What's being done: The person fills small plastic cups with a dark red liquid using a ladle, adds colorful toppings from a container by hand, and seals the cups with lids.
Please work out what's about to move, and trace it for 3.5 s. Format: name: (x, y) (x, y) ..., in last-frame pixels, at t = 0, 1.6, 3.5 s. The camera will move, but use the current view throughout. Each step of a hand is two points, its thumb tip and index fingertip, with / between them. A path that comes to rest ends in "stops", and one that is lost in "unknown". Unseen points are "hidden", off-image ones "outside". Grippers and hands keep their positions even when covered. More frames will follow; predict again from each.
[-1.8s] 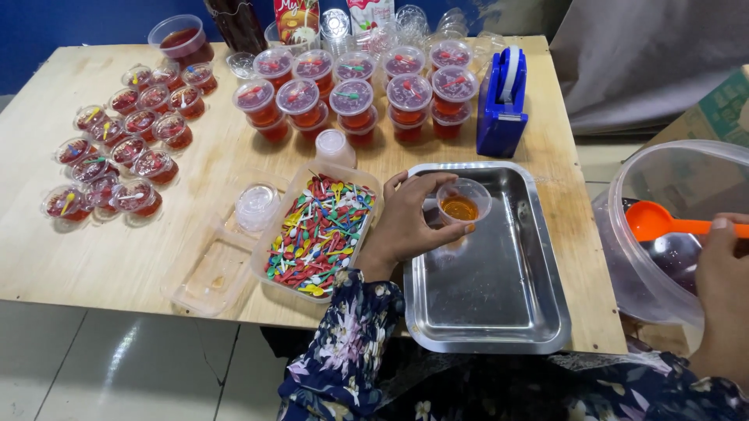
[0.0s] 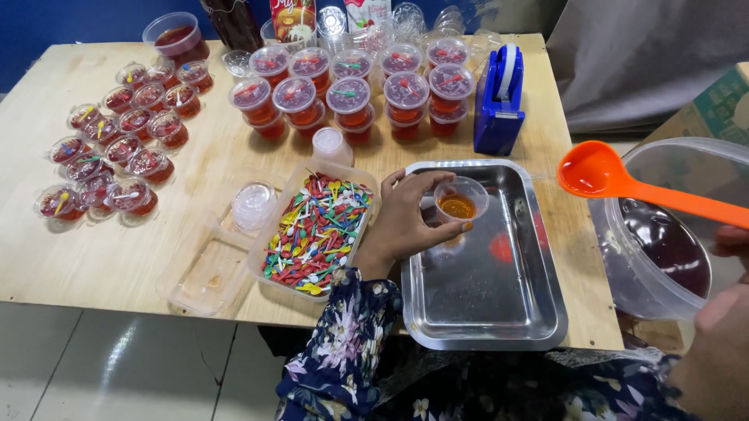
orange plastic ladle: (661, 196) (692, 218) (669, 192)
right hand: outside/(732, 230) (731, 216)/(718, 219) outside/(739, 232)

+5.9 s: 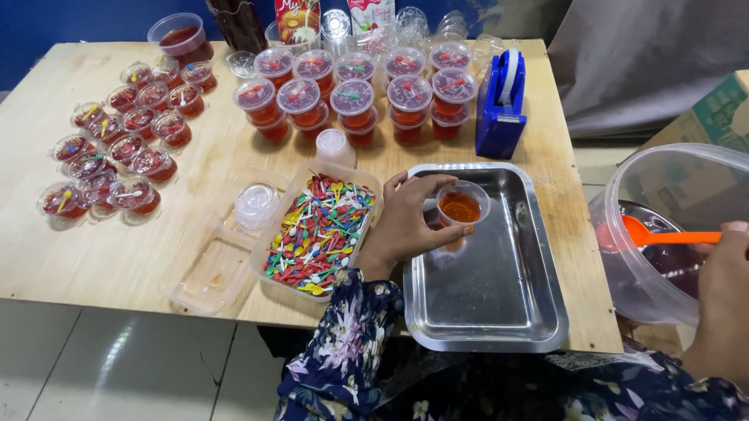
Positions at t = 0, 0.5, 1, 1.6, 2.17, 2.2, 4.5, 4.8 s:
orange plastic ladle: (679, 237) hidden hidden (566, 221) (592, 218) (605, 216) (658, 202) (609, 215)

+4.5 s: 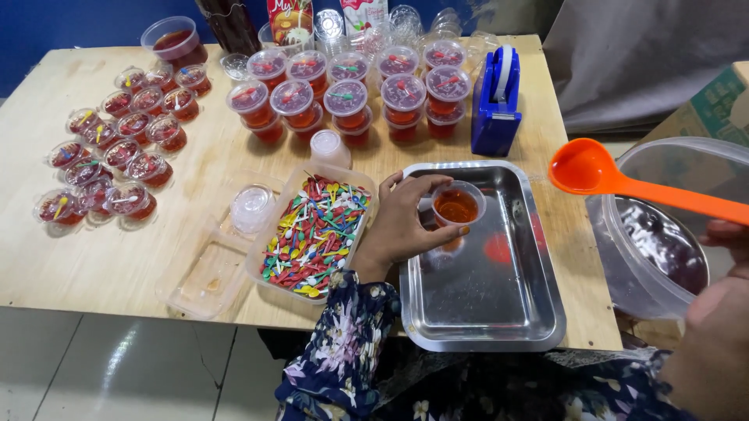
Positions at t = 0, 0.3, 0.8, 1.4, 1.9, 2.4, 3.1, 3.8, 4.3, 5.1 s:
orange plastic ladle: (658, 194) (607, 207) (544, 223) (590, 201) (552, 203) (543, 200) (540, 200) stops
small clear plastic cup of red liquid: (458, 206) (458, 207) (458, 209) (456, 211) (457, 223) (459, 232) (461, 234) (452, 236) stops
left hand: (465, 228)/(453, 182) (466, 230)/(453, 185) (465, 230)/(453, 184) (463, 237)/(452, 189) (463, 250)/(456, 197) (463, 258)/(456, 211) (463, 265)/(461, 205) (444, 229)/(440, 199) (183, 166)/(211, 154) (197, 162)/(212, 172)
right hand: outside/(737, 220) (681, 204)/(661, 209) (571, 240)/(569, 233) (621, 212)/(615, 204) (591, 191)/(575, 194) (585, 189)/(568, 193) (571, 190)/(559, 195) (572, 210)/(566, 212) (314, 179)/(313, 180) (258, 187)/(261, 191)

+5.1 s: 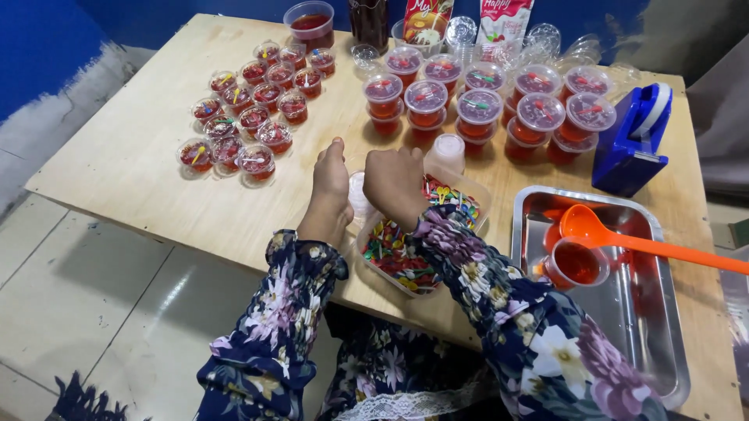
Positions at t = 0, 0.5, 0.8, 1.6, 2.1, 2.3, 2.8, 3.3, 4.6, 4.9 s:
clear round plastic lid: (362, 191) (361, 185) (394, 146) (593, 258) (593, 259) (594, 257) (594, 256) (592, 253) (585, 248) (584, 248)
left hand: (339, 137)/(338, 148) (336, 131)/(333, 137) (369, 118)/(370, 114) (593, 249)/(589, 218) (577, 259)/(591, 226) (581, 257)/(590, 226) (590, 259)/(582, 220) (579, 245)/(576, 207) (574, 246)/(576, 211) (573, 243)/(570, 215)
right hand: (378, 172)/(376, 176) (376, 164)/(374, 158) (412, 147)/(412, 130) (617, 260)/(618, 245) (610, 260)/(614, 251) (608, 263)/(615, 251) (608, 264)/(612, 262) (598, 266)/(605, 267) (603, 253)/(606, 251) (602, 256)/(606, 254)

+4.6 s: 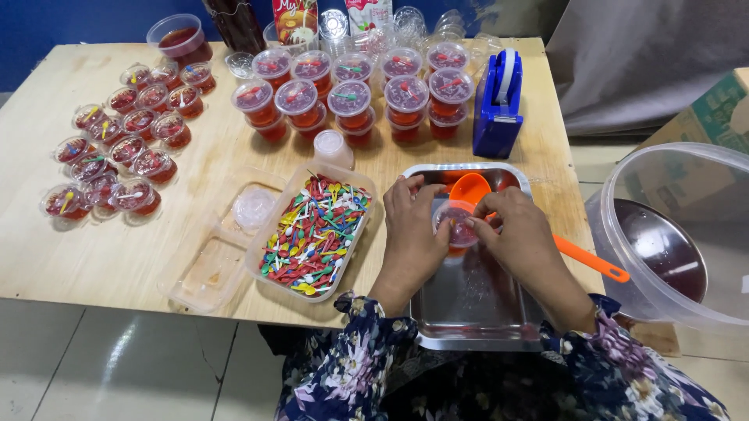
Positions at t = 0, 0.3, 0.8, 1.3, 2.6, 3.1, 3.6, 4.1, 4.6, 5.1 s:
orange plastic ladle: (550, 240) (550, 240) (547, 226) (516, 197) stops
small clear plastic cup of red liquid: (456, 229) (457, 230) (458, 233) (461, 241) (462, 247) (458, 243) (457, 246) (456, 246) (458, 247) (464, 248)
clear round plastic lid: (458, 223) (457, 224) (458, 225) (462, 234) (461, 239) (459, 234) (458, 235) (456, 236) (460, 235) (465, 234)
left hand: (448, 223)/(442, 191) (448, 220)/(439, 196) (449, 236)/(431, 215) (448, 238)/(435, 219) (450, 225)/(436, 203) (454, 239)/(436, 206) (446, 230)/(434, 209) (461, 243)/(435, 206) (453, 238)/(436, 205) (451, 229)/(441, 213)
right hand: (475, 224)/(477, 221) (474, 228)/(477, 225) (491, 217)/(485, 206) (480, 198)/(469, 191) (470, 226)/(474, 220) (465, 220)/(472, 214) (473, 232)/(480, 232) (462, 217)/(470, 213) (468, 223)/(478, 220) (478, 231)/(487, 232)

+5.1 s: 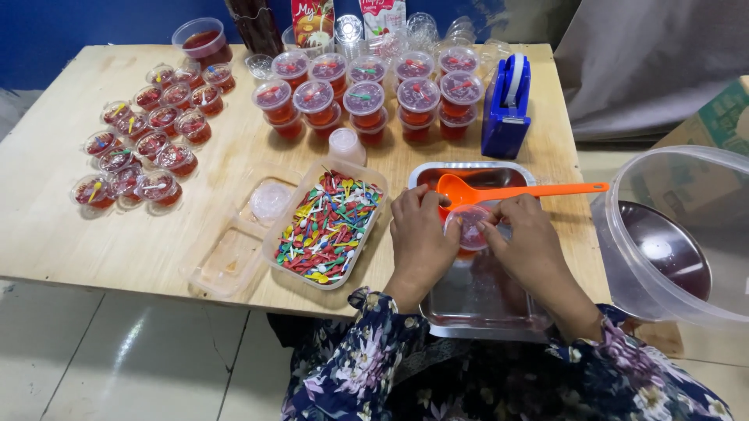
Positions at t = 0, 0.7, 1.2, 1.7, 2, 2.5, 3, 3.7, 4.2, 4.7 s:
tiny plastic spoon: hidden hidden hidden hidden hidden hidden hidden hidden (407, 197) (469, 213)
left hand: (456, 221)/(447, 206) (459, 230)/(446, 204) (457, 225)/(450, 206) (428, 233)/(415, 212) (372, 229)/(372, 213) (355, 219)/(353, 193) (337, 211)/(343, 197) (341, 211)/(341, 193) (401, 202)/(402, 196) (466, 232)/(465, 229)
right hand: (483, 225)/(491, 226) (477, 218)/(486, 216) (483, 226)/(491, 226) (479, 219)/(488, 216) (426, 206)/(435, 201) (358, 194)/(355, 189) (355, 198)/(356, 194) (357, 190)/(360, 192) (415, 202)/(411, 197) (485, 225)/(482, 220)

